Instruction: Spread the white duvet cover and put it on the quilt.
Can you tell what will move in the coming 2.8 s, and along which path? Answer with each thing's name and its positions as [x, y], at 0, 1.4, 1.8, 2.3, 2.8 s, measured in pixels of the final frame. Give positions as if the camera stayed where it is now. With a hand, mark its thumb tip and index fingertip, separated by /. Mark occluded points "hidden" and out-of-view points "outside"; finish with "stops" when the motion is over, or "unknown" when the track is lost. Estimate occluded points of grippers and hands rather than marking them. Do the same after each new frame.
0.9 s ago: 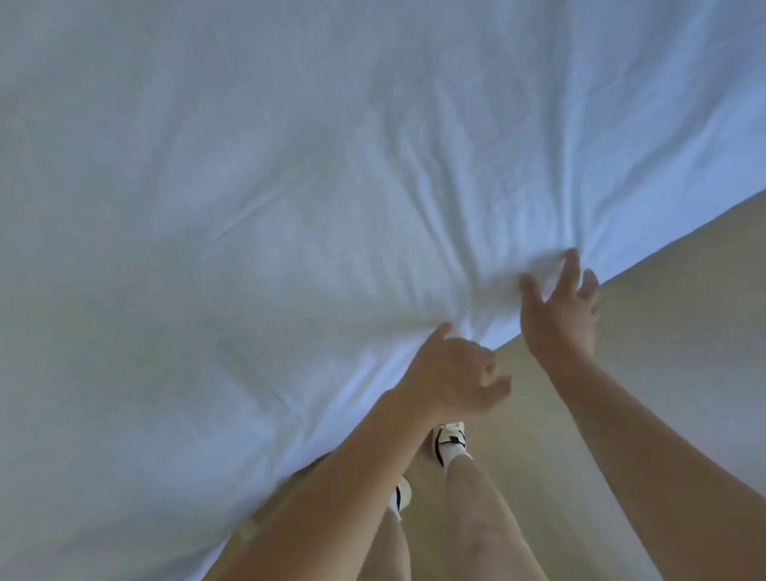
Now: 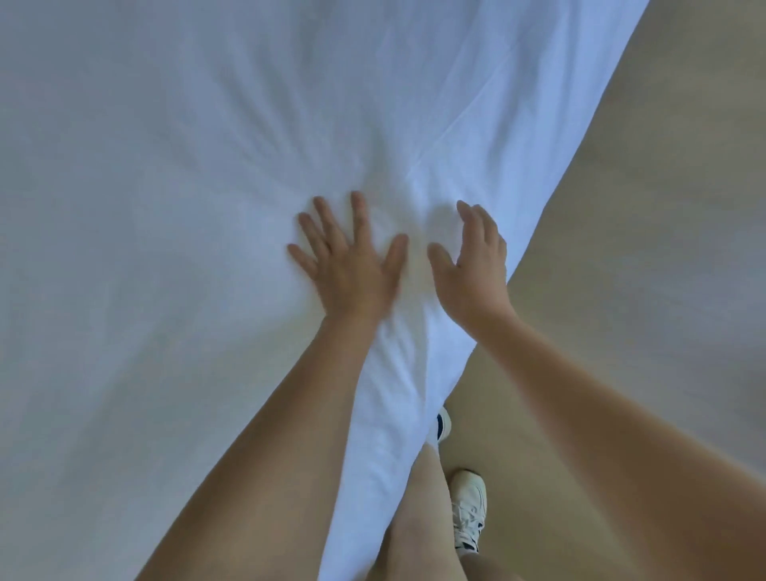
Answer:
white duvet cover: [263, 252] outside outside outside outside
left hand: [402, 240]/[361, 200] outside outside outside outside
right hand: [438, 244]/[462, 199] outside outside outside outside

